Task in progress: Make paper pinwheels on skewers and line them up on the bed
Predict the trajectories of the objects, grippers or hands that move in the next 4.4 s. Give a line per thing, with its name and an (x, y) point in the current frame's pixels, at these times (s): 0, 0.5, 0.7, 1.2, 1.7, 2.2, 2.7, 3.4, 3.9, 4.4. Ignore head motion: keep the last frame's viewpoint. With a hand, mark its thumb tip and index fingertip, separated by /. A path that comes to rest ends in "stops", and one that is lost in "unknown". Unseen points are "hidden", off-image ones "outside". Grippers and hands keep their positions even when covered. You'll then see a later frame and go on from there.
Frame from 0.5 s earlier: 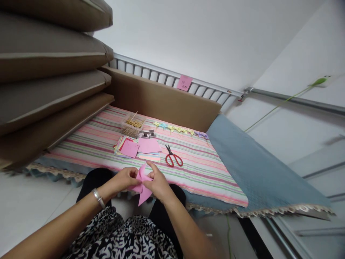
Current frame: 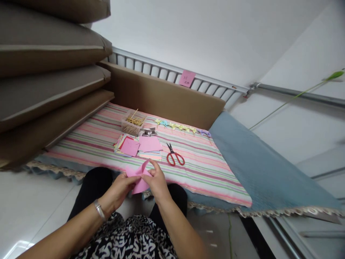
pink paper pinwheel: (139, 178) (132, 175) (133, 176) (133, 178) (133, 178) (137, 179) (135, 181) (135, 183) (133, 173) (137, 162)
left hand: (144, 176)/(144, 174) (136, 172)/(135, 172) (135, 173)/(134, 172) (135, 176)/(134, 174) (134, 176)/(133, 174) (139, 180)/(139, 179) (138, 182)/(138, 181) (141, 183)/(143, 179) (134, 173)/(135, 173) (141, 163)/(138, 164)
right hand: (142, 175)/(148, 159) (146, 181)/(147, 167) (148, 190)/(141, 178) (146, 186)/(141, 185) (147, 186)/(142, 184) (143, 182)/(141, 182) (142, 183)/(140, 185) (144, 183)/(142, 182) (144, 172)/(148, 161) (141, 164)/(142, 164)

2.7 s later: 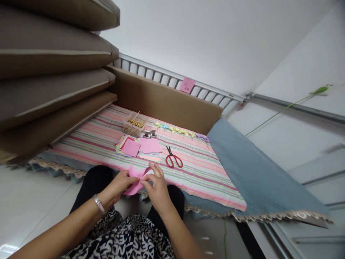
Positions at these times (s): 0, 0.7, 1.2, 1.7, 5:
pink paper pinwheel: (137, 179) (137, 180) (135, 171) (139, 161) (116, 119)
left hand: (140, 180)/(139, 179) (143, 180)/(144, 177) (137, 171)/(137, 171) (143, 162)/(139, 164) (117, 120)/(114, 121)
right hand: (143, 181)/(141, 182) (145, 181)/(143, 180) (145, 170)/(150, 160) (142, 164)/(143, 164) (154, 149)/(152, 149)

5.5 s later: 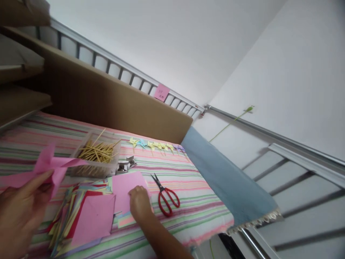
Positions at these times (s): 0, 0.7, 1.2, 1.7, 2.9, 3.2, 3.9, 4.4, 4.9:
pink paper pinwheel: (78, 171) (111, 174) (137, 178) (132, 181) (130, 182) (131, 182) (132, 184) (135, 181) (132, 186)
small metal thumbtack: (136, 187) (142, 175) (142, 182) (135, 183) (134, 183) (134, 183) hidden hidden (135, 186)
right hand: (133, 196)/(129, 195) (143, 176)/(141, 177) (143, 180)/(142, 181) (137, 183)/(135, 185) (136, 184)/(135, 185) (136, 183)/(136, 184) (133, 184)/(134, 183) stops

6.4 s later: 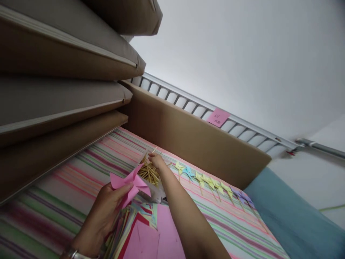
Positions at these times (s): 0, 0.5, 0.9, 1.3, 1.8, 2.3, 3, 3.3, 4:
pink paper pinwheel: (132, 184) (143, 192) (187, 244) (209, 258) (204, 250) (199, 243) (198, 240) (198, 240) (195, 233)
wooden skewer: (152, 153) (178, 151) (214, 248) (216, 231) (205, 233) (200, 235) (195, 230) (194, 230) (201, 237)
left hand: (137, 184)/(133, 187) (150, 191)/(150, 185) (192, 241)/(187, 241) (209, 257)/outside (206, 240)/(210, 244) (196, 234)/(201, 237) (194, 233)/(202, 236) (194, 233)/(202, 235) (194, 230)/(194, 232)
right hand: (147, 154)/(147, 153) (179, 150)/(180, 150) (218, 235)/(213, 221) (221, 231)/(215, 235) (207, 235)/(205, 237) (201, 235)/(201, 236) (202, 240)/(201, 238) (201, 240)/(200, 237) (200, 237)/(199, 239)

